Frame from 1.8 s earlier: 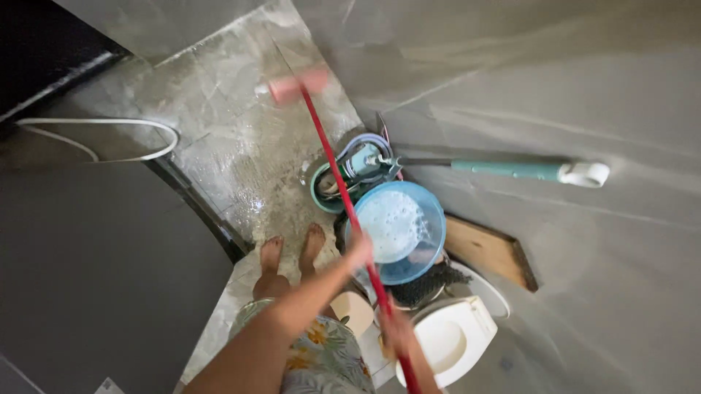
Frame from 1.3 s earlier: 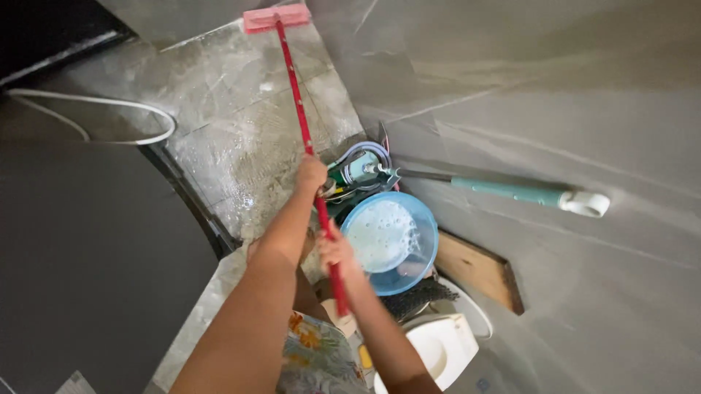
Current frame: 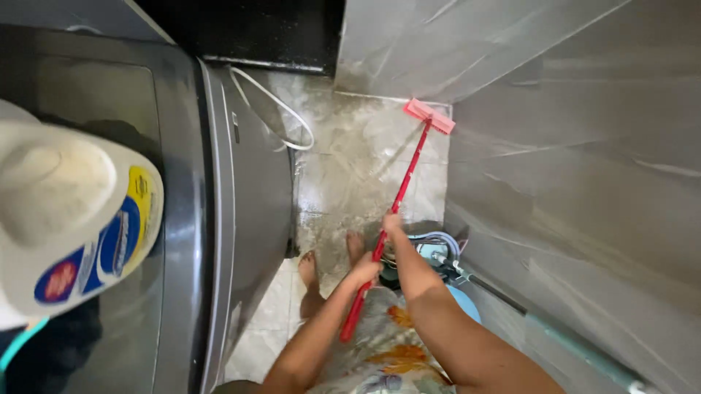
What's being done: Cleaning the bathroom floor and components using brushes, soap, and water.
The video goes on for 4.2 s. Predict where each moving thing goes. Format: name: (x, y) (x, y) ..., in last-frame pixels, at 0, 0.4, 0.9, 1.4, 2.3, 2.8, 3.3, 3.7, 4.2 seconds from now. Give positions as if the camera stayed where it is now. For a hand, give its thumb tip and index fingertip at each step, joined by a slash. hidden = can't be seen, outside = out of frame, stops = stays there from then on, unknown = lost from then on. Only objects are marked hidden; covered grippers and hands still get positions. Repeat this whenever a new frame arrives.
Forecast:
red long-handled scrub brush: (394, 210) (314, 206) (362, 203) (338, 240) (360, 225) (357, 199) (364, 223) (382, 212) (389, 195)
left hand: (383, 266)/(381, 267) (326, 281)/(325, 278) (342, 278)/(341, 275) (327, 337)/(321, 321) (339, 303)/(342, 302) (331, 255)/(331, 267) (338, 293)/(337, 310) (388, 243)/(382, 246) (410, 235)/(398, 226)
right hand: (385, 210)/(380, 213) (313, 217)/(314, 225) (358, 212)/(355, 222) (328, 252)/(334, 243) (351, 241)/(357, 240) (339, 207)/(338, 214) (358, 228)/(350, 225) (407, 279)/(382, 286) (430, 304)/(416, 292)

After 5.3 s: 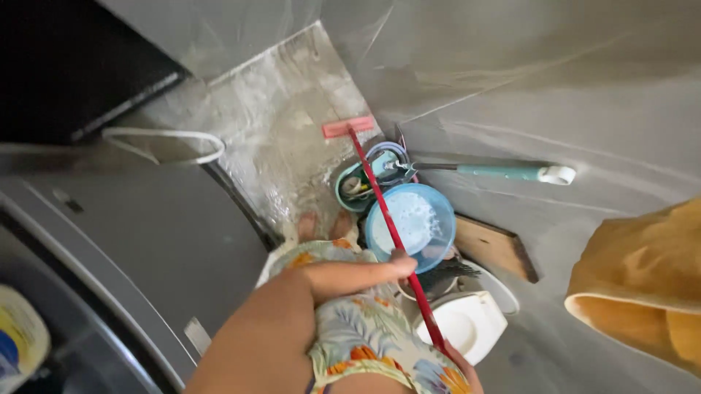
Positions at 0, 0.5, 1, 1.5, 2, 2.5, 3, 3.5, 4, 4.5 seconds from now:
red long-handled scrub brush: (390, 224) (340, 232) (299, 190) (284, 191) (314, 239) (301, 175) (370, 209) (422, 231) (460, 223) hidden
left hand: (387, 222)/(385, 228) (356, 226)/(350, 234) (330, 223)/(327, 225) (306, 203)/(307, 204) (344, 255)/(343, 258) (317, 171)/(313, 161) (390, 205)/(388, 214) (441, 238)/(441, 250) (482, 233)/(482, 234) (453, 133)/(455, 131)
right hand: (420, 316)/(418, 327) (395, 308)/(384, 312) (358, 273)/(355, 283) (338, 271)/(329, 278) (386, 334)/(377, 335) (370, 254)/(369, 240) (476, 257)/(487, 255) (569, 312)/(580, 310) (613, 287)/(614, 279) unknown

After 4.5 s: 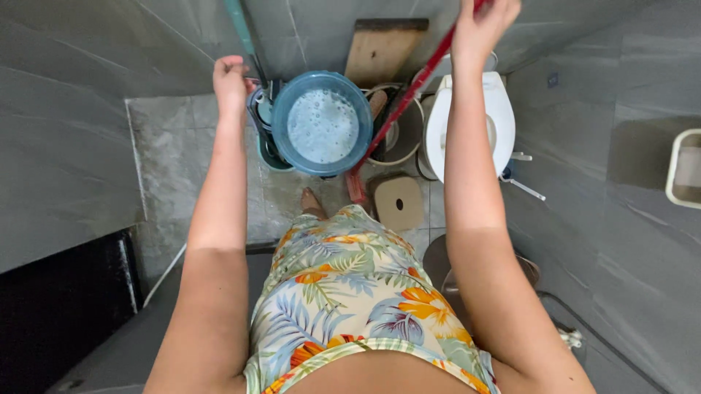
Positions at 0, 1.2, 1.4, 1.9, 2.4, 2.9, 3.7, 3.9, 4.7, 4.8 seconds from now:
red long-handled scrub brush: hidden (442, 137) (438, 138) (459, 165) (457, 217) stops
pink broom head with metal shaft: (288, 98) (288, 98) (288, 98) (288, 98) (288, 98) (288, 98) (288, 98) (288, 98) (288, 98) (306, 148)
metal handle tube: hidden hidden hidden hidden hidden (242, 162) (243, 172) (239, 173) stops
left hand: (240, 64)/(240, 59) (258, 101)/(260, 95) (256, 109)/(256, 104) (230, 138)/(231, 134) (216, 169)/(222, 166) (233, 160)/(235, 156) (228, 172)/(215, 164) (230, 169)/(224, 163) (201, 162)/(197, 151) (215, 160)/(213, 151)

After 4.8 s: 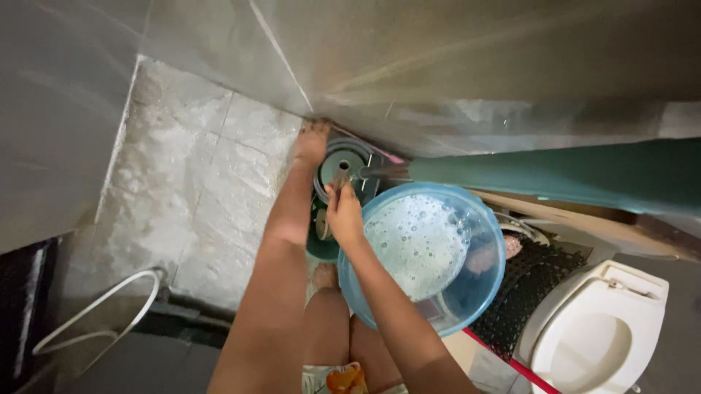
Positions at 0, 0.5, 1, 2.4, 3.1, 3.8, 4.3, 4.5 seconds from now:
pink broom head with metal shaft: (389, 156) (330, 131) (137, 102) (364, 246) (224, 224) (54, 294) (107, 262) (31, 270)
metal handle tube: (340, 183) (341, 191) (330, 164) (345, 295) (455, 392) (396, 321) (417, 368) (395, 311)
left hand: (321, 135)/(325, 121) (285, 119)/(282, 108) (33, 102)/(20, 85) (328, 256)/(348, 266) (236, 207)/(251, 225) (175, 284)/(201, 272) (190, 250)/(218, 247) (152, 259)/(187, 255)
right hand: (329, 187)/(335, 185) (332, 186)/(336, 182) (328, 168)/(329, 160) (350, 371)/(345, 359) outside outside outside outside

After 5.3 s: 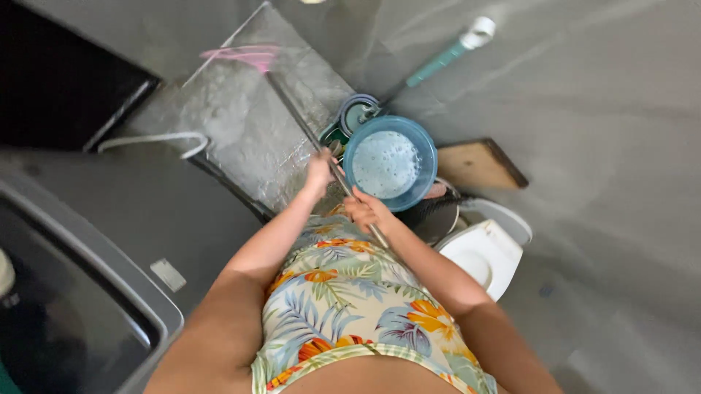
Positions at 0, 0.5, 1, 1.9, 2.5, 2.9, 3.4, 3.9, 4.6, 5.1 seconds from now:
pink broom head with metal shaft: (264, 68) (316, 95) (352, 100) (293, 102) (327, 102) (264, 149) (323, 67) (316, 60) (300, 44) (245, 71)
metal handle tube: (350, 195) (308, 201) (338, 180) (297, 209) (321, 193) (273, 248) (315, 151) (292, 144) (285, 130) (241, 169)
left hand: (323, 145)/(328, 152) (321, 160)/(320, 157) (357, 158)/(354, 163) (305, 169)/(299, 158) (328, 159)/(329, 162) (279, 209)/(282, 209) (328, 126)/(328, 130) (315, 124)/(314, 125) (304, 100)/(304, 107) (253, 137)/(254, 140)
right hand: (354, 188)/(351, 203) (305, 208)/(313, 203) (323, 181)/(320, 180) (289, 223)/(289, 225) (310, 199)/(306, 205) (266, 266)/(264, 264) (300, 156)/(296, 158) (270, 137)/(267, 145) (265, 122)/(264, 126) (227, 172)/(230, 175)

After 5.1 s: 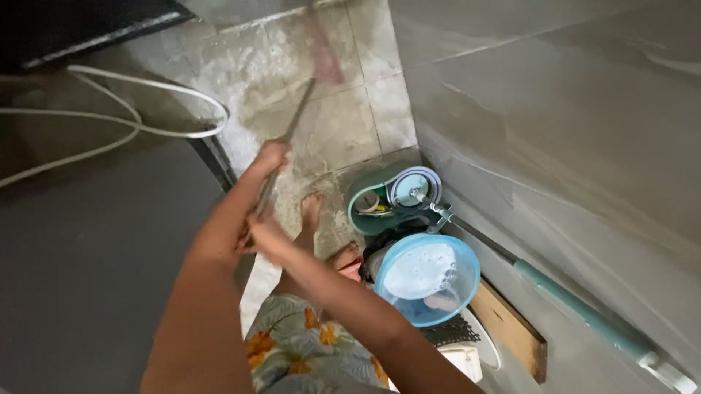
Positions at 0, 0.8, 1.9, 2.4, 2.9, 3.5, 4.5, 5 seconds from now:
pink broom head with metal shaft: (319, 72) (380, 75) (271, 127) (427, 145) (324, 179) (372, 184) (387, 115) (387, 115)
metal handle tube: (266, 192) (329, 176) (260, 234) (364, 231) (288, 281) (320, 284) (356, 200) (378, 195)
left hand: (292, 145)/(292, 145) (353, 139)/(352, 140) (275, 185)/(277, 184) (387, 201)/(389, 201) (312, 234)/(312, 226) (344, 230)/(342, 212) (369, 170)/(367, 158) (308, 174)/(302, 166)
right hand: (251, 210)/(253, 208) (314, 201)/(311, 196) (249, 262)/(250, 254) (335, 253)/(334, 255) (275, 308)/(271, 314) (292, 328)/(291, 325) (346, 223)/(341, 229) (368, 239)/(364, 245)

